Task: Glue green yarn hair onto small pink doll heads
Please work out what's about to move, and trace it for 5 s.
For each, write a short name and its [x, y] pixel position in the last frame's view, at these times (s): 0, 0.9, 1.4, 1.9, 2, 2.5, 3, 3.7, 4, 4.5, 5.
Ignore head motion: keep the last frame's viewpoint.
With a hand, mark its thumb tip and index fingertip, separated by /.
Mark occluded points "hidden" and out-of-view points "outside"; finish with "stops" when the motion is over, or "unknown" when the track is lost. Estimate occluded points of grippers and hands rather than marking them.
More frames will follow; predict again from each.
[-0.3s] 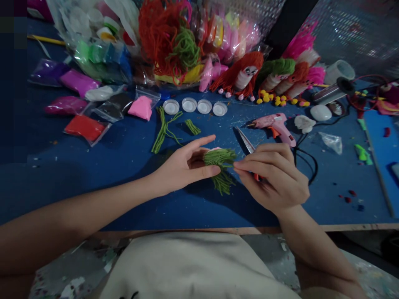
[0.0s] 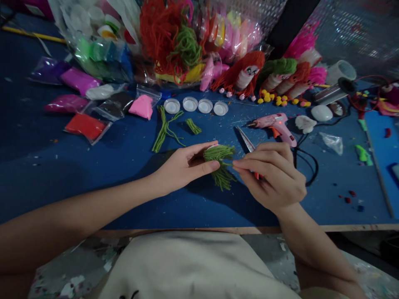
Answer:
small pink doll with green yarn hair: [216, 159] [217, 163] [217, 163] [216, 164] [216, 164] [216, 165] [215, 167] [220, 174] [217, 172] [212, 162] [212, 161]
short green yarn strand: hidden hidden hidden hidden hidden hidden hidden hidden [194, 126] [196, 129] [210, 108]
left hand: [224, 163]/[220, 142] [223, 165]/[224, 146] [222, 164]/[223, 149] [222, 165]/[224, 152] [221, 165]/[224, 152] [221, 167]/[224, 154] [222, 169]/[225, 157] [223, 179]/[228, 163] [221, 180]/[225, 162] [216, 168]/[215, 151] [218, 163]/[214, 152]
right hand: [237, 164]/[232, 165] [233, 164]/[228, 162] [231, 166]/[226, 163] [233, 165]/[227, 165] [233, 164]/[227, 165] [233, 171]/[226, 168] [239, 167]/[231, 165] [196, 127]/[196, 127] [198, 125]/[193, 126] [201, 126]/[194, 131] [214, 109]/[209, 106]

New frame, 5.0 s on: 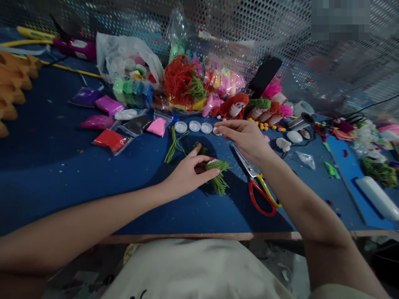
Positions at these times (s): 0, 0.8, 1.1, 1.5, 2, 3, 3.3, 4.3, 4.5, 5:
small pink doll with green yarn hair: [216, 170] [223, 177] [222, 177] [221, 178] [221, 178] [219, 177] stops
short green yarn strand: [213, 130] [229, 173] [227, 175] [226, 176] hidden hidden hidden hidden hidden hidden
left hand: [222, 171]/[217, 164] [226, 173]/[225, 165] [226, 175]/[226, 167] [226, 180]/[224, 167] [227, 186]/[224, 168] [225, 180]/[224, 167] [227, 182]/[224, 167] [223, 174]/[224, 162] stops
right hand: [217, 130]/[213, 128] [235, 175]/[234, 174] [232, 175]/[231, 174] [231, 178]/[230, 176] [230, 179]/[230, 176] [229, 176]/[228, 175] [228, 174]/[229, 175] [229, 173]/[228, 173] stops

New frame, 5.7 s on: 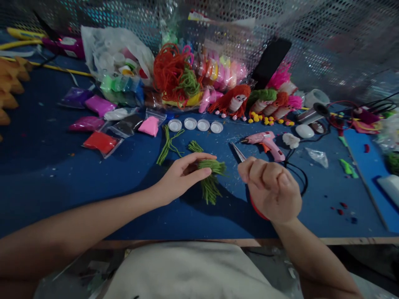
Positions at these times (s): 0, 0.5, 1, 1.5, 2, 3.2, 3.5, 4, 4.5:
small pink doll with green yarn hair: [209, 172] [207, 171] [209, 176] [207, 177] [211, 176] [213, 175] [213, 174] [207, 163] [209, 176]
left hand: [213, 170]/[216, 160] [210, 170]/[214, 157] [216, 179]/[217, 160] [215, 175]/[214, 168] [217, 174]/[217, 164] [222, 185]/[217, 161] [221, 186]/[217, 160] [205, 152]/[207, 149] [218, 171]/[212, 167]
right hand: [275, 174]/[267, 193] [222, 181]/[222, 179] [223, 176]/[220, 177] [219, 176]/[216, 177] [222, 175]/[218, 175] [223, 180]/[220, 183] [235, 179]/[232, 184] [245, 175]/[238, 179] [222, 174]/[217, 172]

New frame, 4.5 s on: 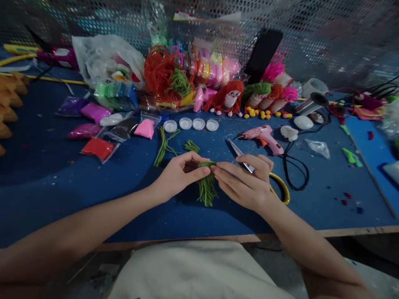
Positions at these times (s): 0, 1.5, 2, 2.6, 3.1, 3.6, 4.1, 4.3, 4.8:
small pink doll with green yarn hair: [205, 174] [207, 161] [208, 159] [208, 159] [208, 159] [209, 160] [213, 171] [215, 177] [215, 183]
pink hot glue gun: [262, 135] [275, 137] [258, 149] [258, 148] [260, 152] [284, 142] [268, 138] [264, 139] [266, 150]
left hand: [213, 169]/[209, 165] [205, 162]/[204, 153] [208, 165]/[203, 156] [208, 165]/[202, 157] [208, 165]/[203, 156] [209, 164]/[204, 157] [216, 180]/[208, 169] [218, 188]/[211, 174] [220, 197]/[214, 179]
right hand: [218, 172]/[213, 171] [258, 143]/[270, 137] [248, 154]/[252, 148] [254, 154]/[255, 144] [258, 153]/[258, 144] [260, 146]/[277, 134] [265, 142]/[271, 144] [251, 134]/[250, 132] [193, 152]/[195, 151]

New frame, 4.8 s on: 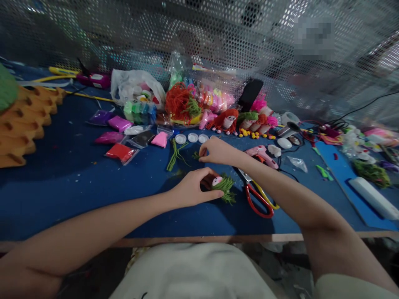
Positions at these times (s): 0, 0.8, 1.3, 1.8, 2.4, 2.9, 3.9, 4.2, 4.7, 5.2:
small pink doll with green yarn hair: [221, 184] [221, 184] [221, 185] [219, 177] [219, 176] [216, 173] [213, 169] [216, 172] stops
short green yarn strand: hidden hidden [200, 156] [208, 143] [207, 147] [213, 143] [228, 154] [223, 166] [221, 168] [220, 169]
left hand: [225, 195]/[219, 182] [223, 196]/[219, 179] [222, 196]/[219, 180] [221, 188]/[218, 172] [220, 187]/[216, 172] [217, 177]/[213, 168] [214, 169]/[212, 162] [214, 166]/[218, 159] [217, 169]/[221, 165] [217, 169]/[220, 166]
right hand: [200, 160]/[200, 160] [202, 157]/[201, 160] [205, 157]/[202, 158] [209, 150]/[208, 143] [207, 151]/[205, 153] [214, 144]/[213, 144] [231, 154]/[228, 153] [229, 169]/[226, 169] [226, 170]/[223, 172] [224, 172]/[220, 174]

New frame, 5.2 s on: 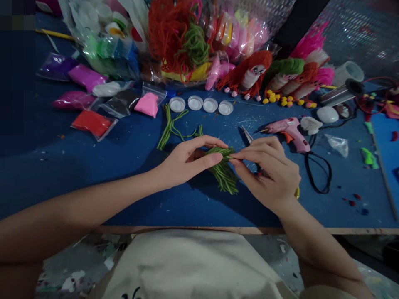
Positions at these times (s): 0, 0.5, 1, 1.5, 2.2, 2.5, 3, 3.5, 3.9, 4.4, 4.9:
right hand: [233, 160]/[226, 163] [241, 158]/[234, 153] [232, 165]/[228, 167] [230, 163]/[229, 163] [229, 160]/[226, 161] [230, 160]/[228, 161] [233, 161]/[233, 163] [237, 160]/[234, 157] [240, 156]/[235, 155] [228, 162]/[225, 163] [253, 154]/[254, 155]

